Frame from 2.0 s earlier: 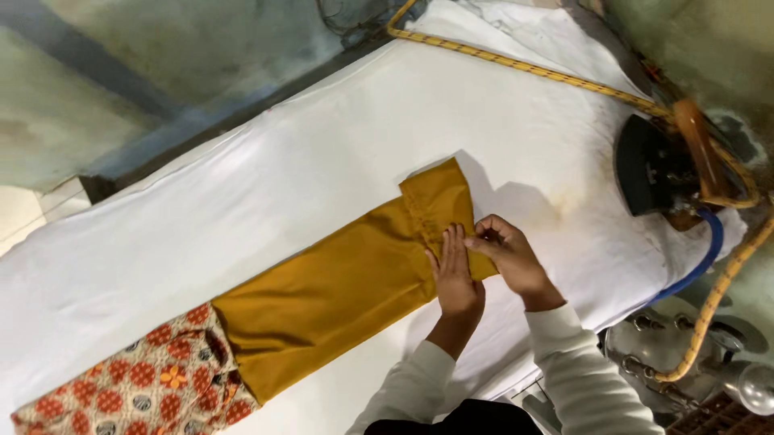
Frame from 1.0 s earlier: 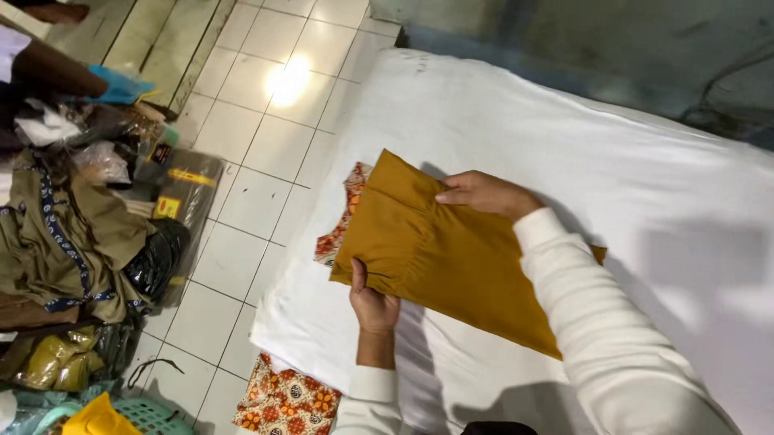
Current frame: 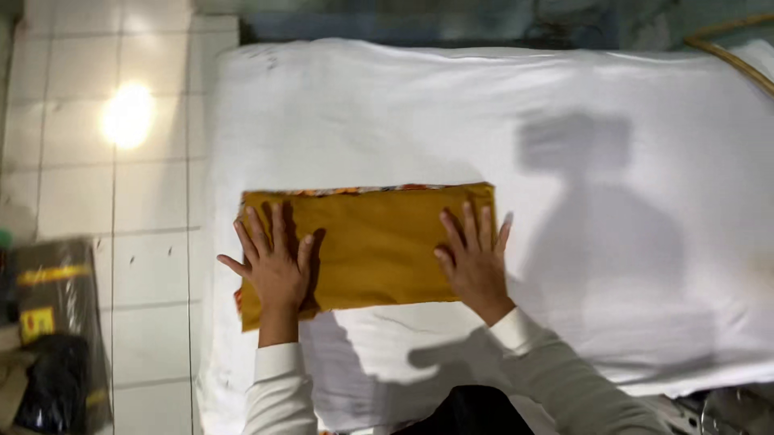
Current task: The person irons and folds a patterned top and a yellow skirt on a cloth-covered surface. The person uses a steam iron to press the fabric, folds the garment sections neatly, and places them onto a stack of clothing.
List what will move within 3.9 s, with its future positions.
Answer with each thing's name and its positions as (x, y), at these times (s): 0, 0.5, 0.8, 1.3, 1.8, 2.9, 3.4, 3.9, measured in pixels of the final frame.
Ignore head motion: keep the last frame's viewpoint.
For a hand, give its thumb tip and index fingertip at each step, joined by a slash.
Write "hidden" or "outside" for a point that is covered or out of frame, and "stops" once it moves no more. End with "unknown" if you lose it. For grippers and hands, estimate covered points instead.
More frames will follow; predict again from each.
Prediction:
mustard dress with red patterned top: (369, 250) (385, 247) (390, 244) (385, 248) (385, 247) (390, 252) (398, 251) (309, 249)
left hand: (310, 236)/(279, 208) (250, 237)/(237, 219) (260, 240)/(260, 237) (274, 239)/(279, 244) (286, 243)/(282, 251) (419, 234)/(401, 199) (403, 297)/(380, 253) (394, 307)/(390, 306)
right hand: (440, 247)/(444, 211) (486, 195)/(494, 183) (494, 193)/(504, 176) (467, 227)/(482, 199) (466, 226)/(481, 199) (505, 233)/(523, 220) (505, 243)/(499, 215) (245, 252)/(266, 190)

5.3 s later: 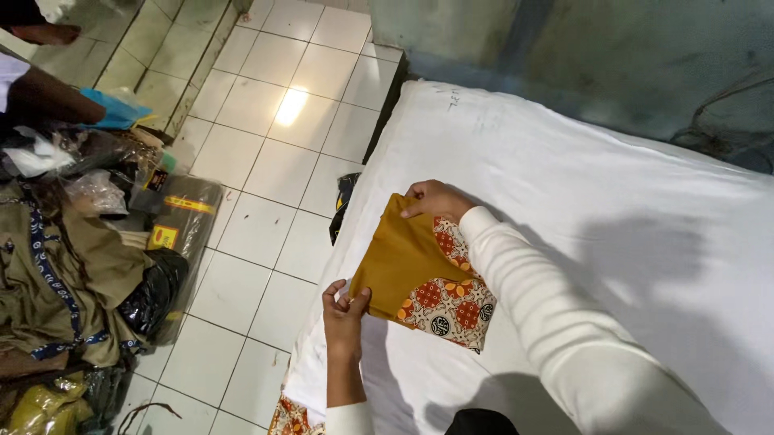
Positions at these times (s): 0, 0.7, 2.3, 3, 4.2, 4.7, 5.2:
mustard dress with red patterned top: (423, 275) outside outside outside outside outside outside
left hand: (365, 289)/(345, 283) (758, 313)/outside (765, 434)/(750, 411) (723, 429)/(718, 405) outside/(698, 385) outside outside
right hand: (404, 214)/(409, 206) outside outside outside outside outside outside

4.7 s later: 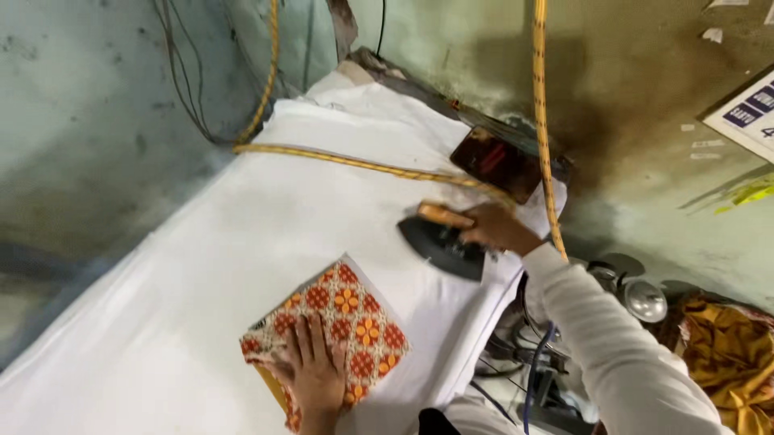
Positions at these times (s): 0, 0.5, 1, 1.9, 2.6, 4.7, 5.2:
mustard dress with red patterned top: (329, 342) (329, 331) (327, 356) (322, 358) outside hidden hidden
black steam iron with wooden handle: (444, 239) (490, 168) (483, 169) hidden hidden (471, 198) (471, 198)
left hand: (344, 345)/(315, 318) (343, 343)/(309, 315) (303, 433)/outside (315, 424)/(274, 420) outside unknown
right hand: (462, 239)/(457, 221) (486, 151)/(501, 165) (508, 134)/(518, 143) (272, 338)/(266, 317) outside outside outside

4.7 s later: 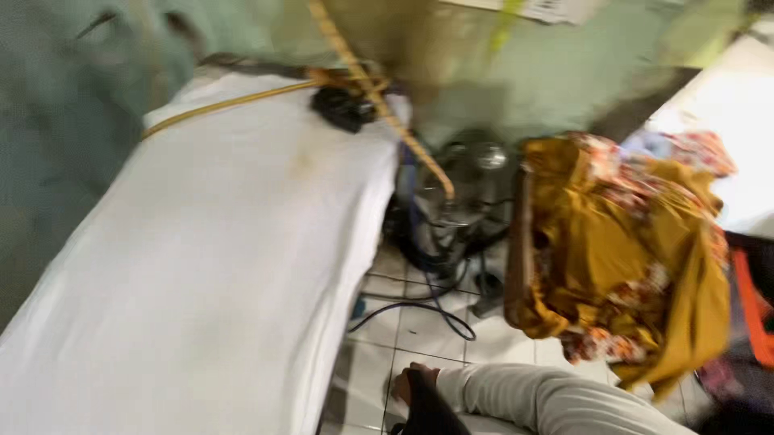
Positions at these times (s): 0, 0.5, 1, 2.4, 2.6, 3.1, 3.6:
mustard trousers with elastic waist: (683, 284) (690, 317) (604, 323) (236, 248) (246, 245) (250, 241) (234, 240)
right hand: (415, 359)/(407, 366) (662, 269)/(720, 258) (532, 269)/(528, 257) (157, 279)/(165, 277) stops

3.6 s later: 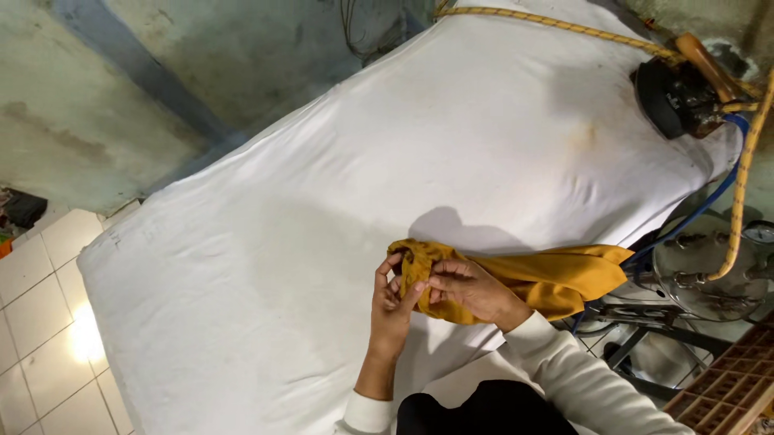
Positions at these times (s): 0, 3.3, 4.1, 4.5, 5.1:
mustard trousers with elastic waist: (514, 280) (400, 238) (402, 248) (402, 236) (389, 245)
left hand: (422, 280)/(399, 254) (314, 306)/(265, 307) (360, 286)/(333, 270) (391, 258)/(375, 239) (493, 162)/(487, 155)
right hand: (427, 279)/(429, 279) (503, 244)/(490, 208) (469, 221)/(466, 224) (515, 179)/(520, 149) (523, 201)/(531, 200)

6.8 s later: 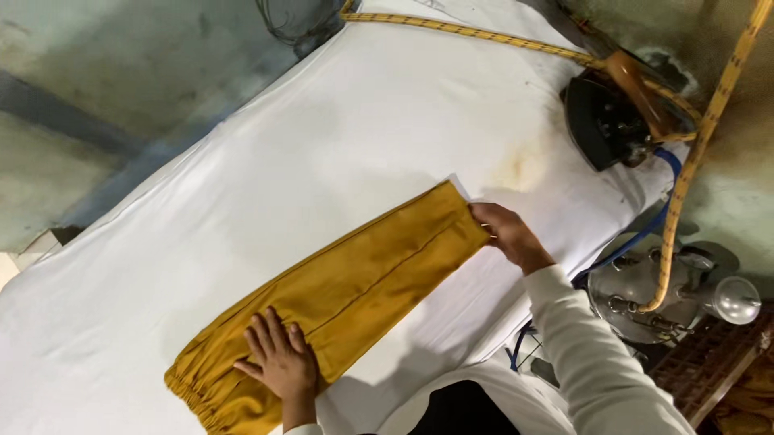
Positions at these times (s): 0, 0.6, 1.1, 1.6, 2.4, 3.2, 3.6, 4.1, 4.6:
black steam iron with wooden handle: (612, 116) (612, 116) (612, 116) (612, 116) (612, 116) (612, 116) (608, 114) (598, 115) (459, 237)
mustard trousers with elastic waist: (333, 308) (329, 307) (332, 305) (335, 304) (331, 306) (335, 309) (333, 296) (332, 285) (323, 308)
left hand: (294, 328)/(269, 311) (312, 298)/(284, 279) (175, 378)/(162, 370) (184, 347)/(167, 341) outside (293, 337)/(271, 326) (367, 288)/(337, 263) (365, 282)/(337, 255) (368, 281)/(339, 254)
right hand: (477, 214)/(469, 207) (421, 226)/(425, 189) (424, 217)/(428, 183) (426, 217)/(431, 183) (426, 218)/(428, 183) (443, 202)/(443, 173) (625, 115)/(667, 88) (601, 123)/(614, 87) (483, 235)/(467, 209)

